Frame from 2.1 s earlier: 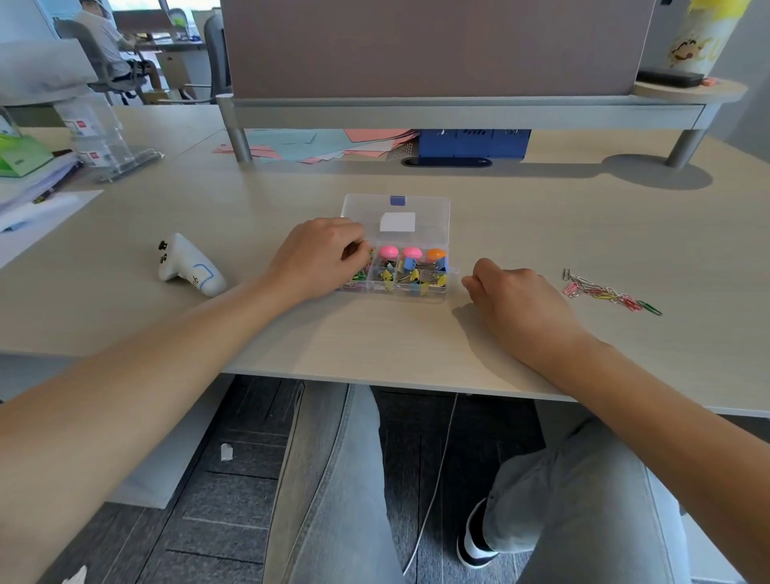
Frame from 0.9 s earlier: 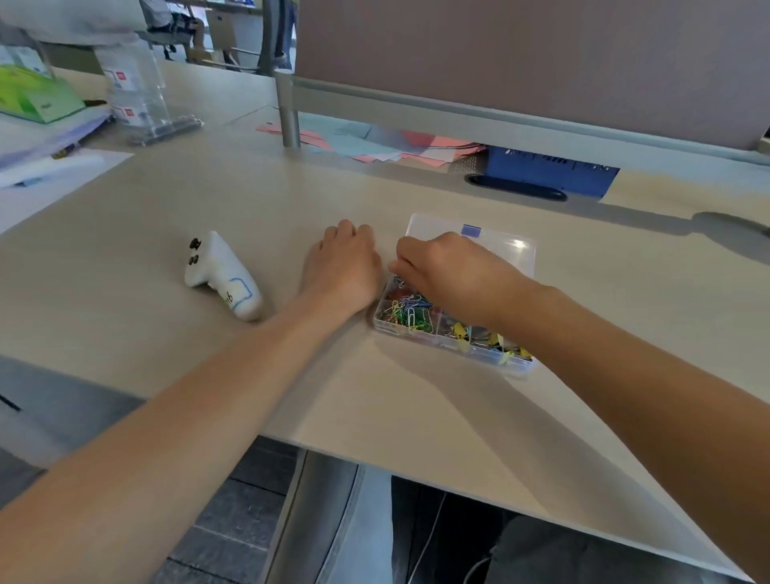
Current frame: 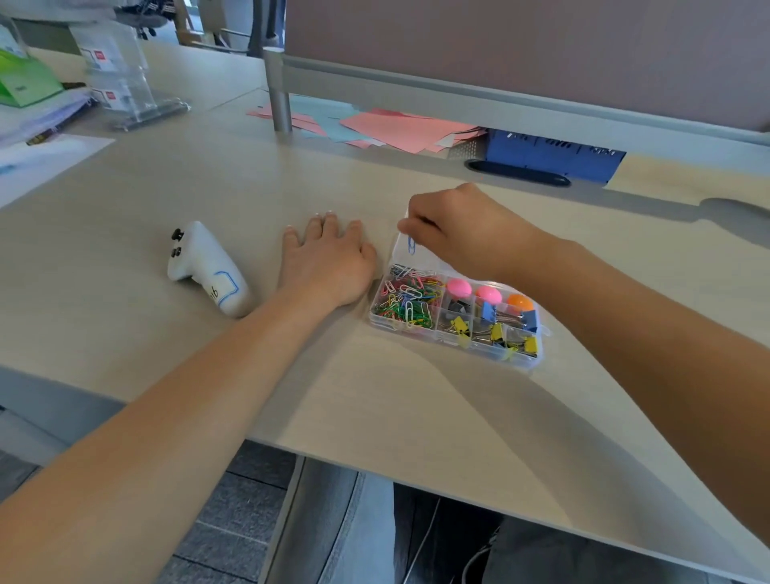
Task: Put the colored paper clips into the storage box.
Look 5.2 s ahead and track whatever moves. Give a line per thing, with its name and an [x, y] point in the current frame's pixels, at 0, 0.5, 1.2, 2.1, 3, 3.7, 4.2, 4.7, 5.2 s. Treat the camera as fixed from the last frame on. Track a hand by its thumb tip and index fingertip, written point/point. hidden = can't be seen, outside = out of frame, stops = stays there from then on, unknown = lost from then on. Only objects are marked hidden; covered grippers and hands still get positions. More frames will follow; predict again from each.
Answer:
right hand: [403, 219]/[430, 235] [388, 231]/[423, 248] [390, 236]/[416, 264] [438, 271]/[410, 273] [421, 279]/[395, 275] [397, 309]/[377, 303] [429, 305]/[403, 295] [424, 307]/[399, 284] [403, 318]/[384, 308]

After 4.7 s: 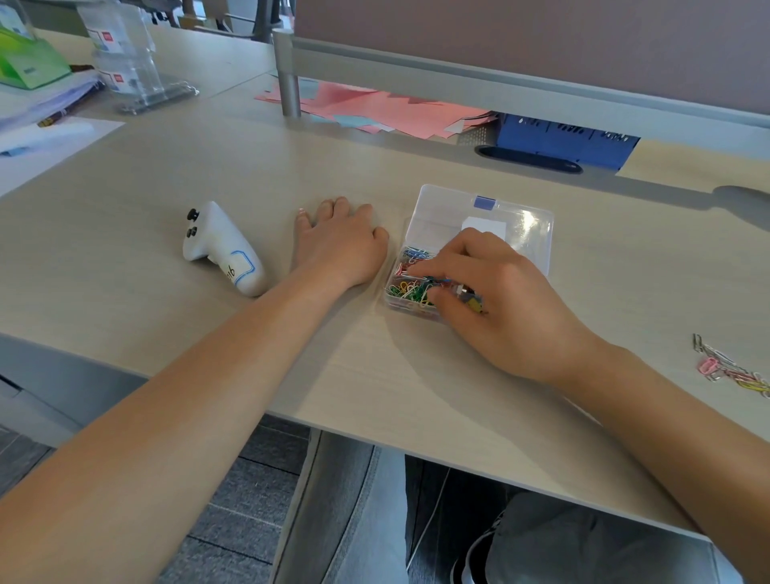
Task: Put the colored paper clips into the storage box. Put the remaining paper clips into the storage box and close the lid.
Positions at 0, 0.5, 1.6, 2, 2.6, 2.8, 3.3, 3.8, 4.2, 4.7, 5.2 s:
bunch of colored paper clips: [731, 368] [731, 368] [731, 368] [731, 368] outside outside [763, 378] [766, 385] [769, 391] hidden hidden
left hand: [371, 227]/[365, 212] [370, 226]/[364, 211] [371, 226]/[364, 210] [370, 225]/[365, 220] [697, 286]/[673, 270] [721, 358]/[687, 357] [662, 322]/[672, 329] [648, 312]/[662, 320] [755, 354]/[686, 332] outside/[768, 363] outside/[765, 342]
right hand: [440, 287]/[414, 264] [418, 298]/[399, 289] [455, 296]/[412, 288] [473, 291]/[437, 282] [742, 386]/[714, 366] outside [741, 390]/[766, 370] [713, 335]/[739, 344] outside outside outside

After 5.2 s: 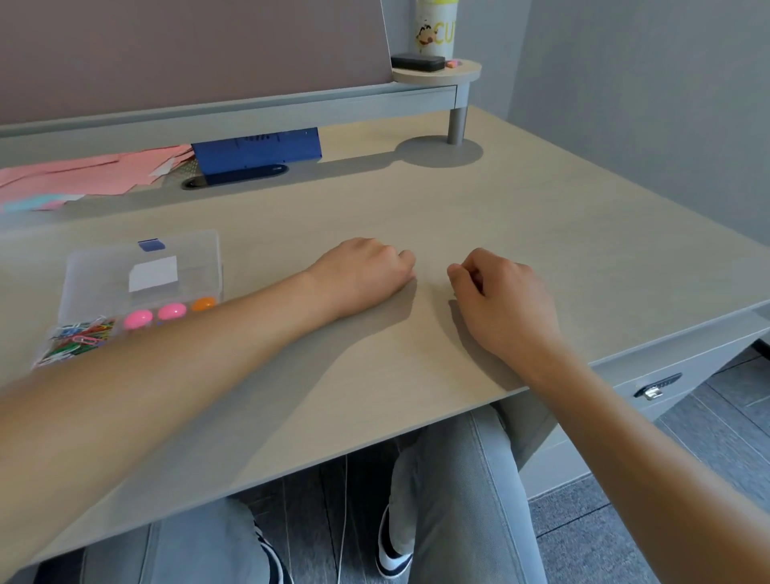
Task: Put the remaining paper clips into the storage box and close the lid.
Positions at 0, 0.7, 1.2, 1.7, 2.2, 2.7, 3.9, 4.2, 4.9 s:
bunch of colored paper clips: hidden [351, 247] [309, 232] [298, 240] [270, 239] [282, 247] hidden hidden hidden
left hand: [413, 264]/[392, 264] [360, 210]/[349, 239] [317, 207]/[316, 227] [314, 210]/[306, 223] [282, 215]/[279, 227] [292, 220]/[290, 233] [317, 241]/[332, 240] [303, 234]/[315, 237] [308, 237]/[320, 241]
right hand: [459, 262]/[468, 288] [439, 272]/[447, 286] [357, 281]/[386, 282] [353, 284]/[423, 287] [385, 292]/[382, 298] [384, 269]/[393, 275] [376, 264]/[402, 271] [392, 269]/[394, 268] [380, 271]/[402, 267]

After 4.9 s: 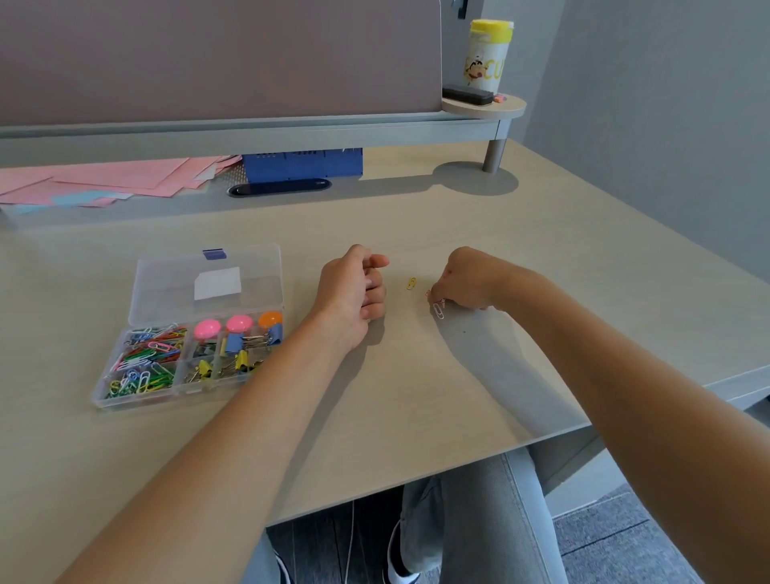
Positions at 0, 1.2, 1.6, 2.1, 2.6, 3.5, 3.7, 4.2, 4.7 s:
bunch of colored paper clips: hidden hidden hidden [387, 262] hidden hidden hidden hidden [299, 280]
yellow paper clip: [411, 283] hidden hidden [399, 254] hidden hidden hidden hidden hidden
left hand: [371, 261]/[383, 266] [414, 285]/[407, 286] [412, 288]/[405, 290] [409, 262]/[397, 265] [413, 272]/[421, 279] [441, 312]/[442, 308] [435, 311]/[430, 310] [382, 283]/[373, 282] [310, 266]/[298, 277]
right hand: [433, 297]/[456, 295] [491, 271]/[491, 273] [476, 272]/[479, 275] [471, 273]/[481, 278] [474, 273]/[484, 267] [481, 251]/[472, 243] [481, 241]/[471, 241] [436, 296]/[439, 296] [397, 278]/[403, 286]

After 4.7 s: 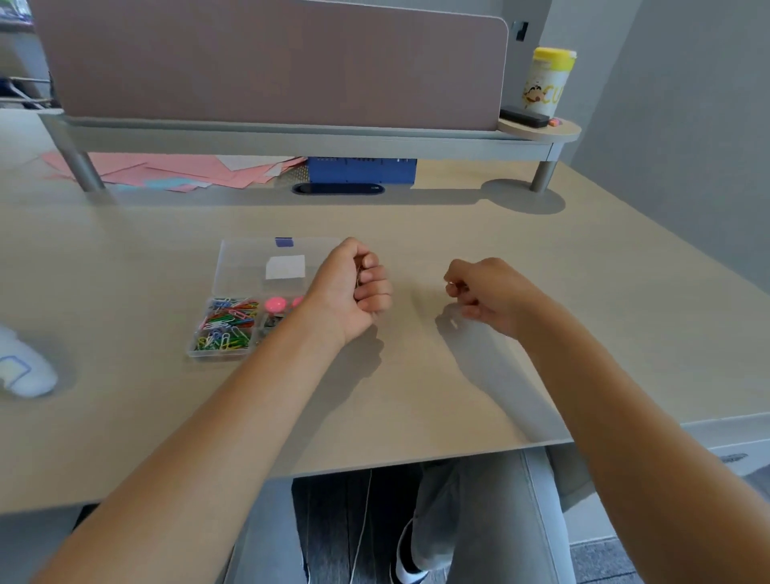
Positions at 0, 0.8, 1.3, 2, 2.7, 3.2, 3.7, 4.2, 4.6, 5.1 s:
bunch of colored paper clips: [359, 272] [274, 282] [213, 289] [217, 293] [217, 316] [228, 326] stops
small bunch of colored paper clips: hidden [350, 278] [343, 284] [323, 283] [310, 283] [292, 278] [239, 273] [209, 299] [189, 330] [189, 330]
left hand: [374, 259]/[365, 267] [175, 232]/[178, 256] [185, 240]/[224, 284] [190, 248]/[228, 275] [182, 257]/[242, 299] [161, 257]/[227, 285] [185, 292]/[191, 288] [191, 294]/[195, 281] stops
right hand: [448, 280]/[453, 287] [349, 265]/[353, 273] [343, 268]/[346, 275] [322, 265]/[321, 272] [311, 263]/[310, 271] [295, 258]/[294, 267] [245, 237]/[243, 260] [229, 248]/[215, 280] [226, 250]/[209, 282] [232, 250]/[205, 285]

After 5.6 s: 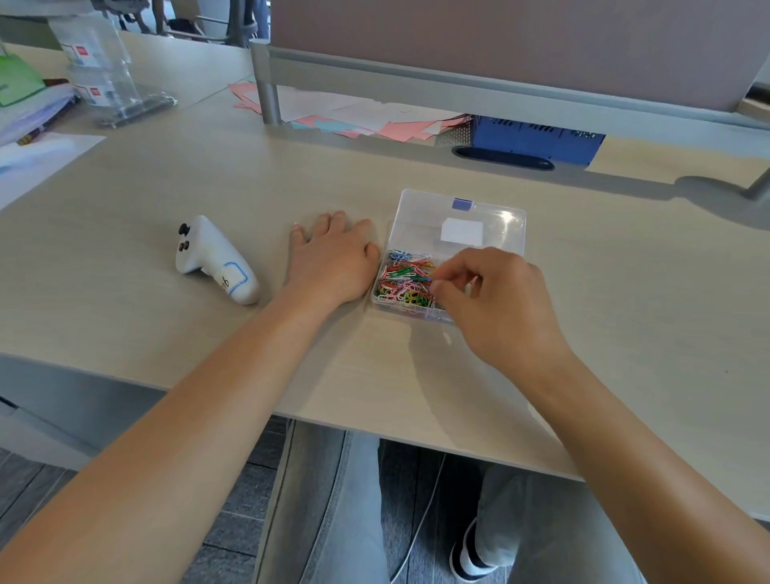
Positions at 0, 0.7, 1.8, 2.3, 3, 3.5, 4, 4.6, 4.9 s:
clear plastic storage box with hinged lid: [452, 259] [452, 259] [452, 259] [452, 259] [452, 259] [452, 259] [452, 259] [487, 268] [567, 276]
left hand: [368, 240]/[365, 226] [369, 240]/[366, 228] [368, 241]/[365, 225] [369, 241]/[365, 223] [368, 240]/[365, 224] [369, 240]/[365, 223] [363, 242]/[366, 228] [425, 226]/[407, 270] [526, 233]/[502, 277]
right hand: [446, 284]/[436, 284] [430, 287]/[418, 279] [450, 260]/[416, 252] [440, 267]/[429, 265] [435, 285]/[416, 284] [450, 256]/[422, 247] [452, 262]/[425, 249] [551, 275]/[544, 280] [641, 279]/[637, 288]

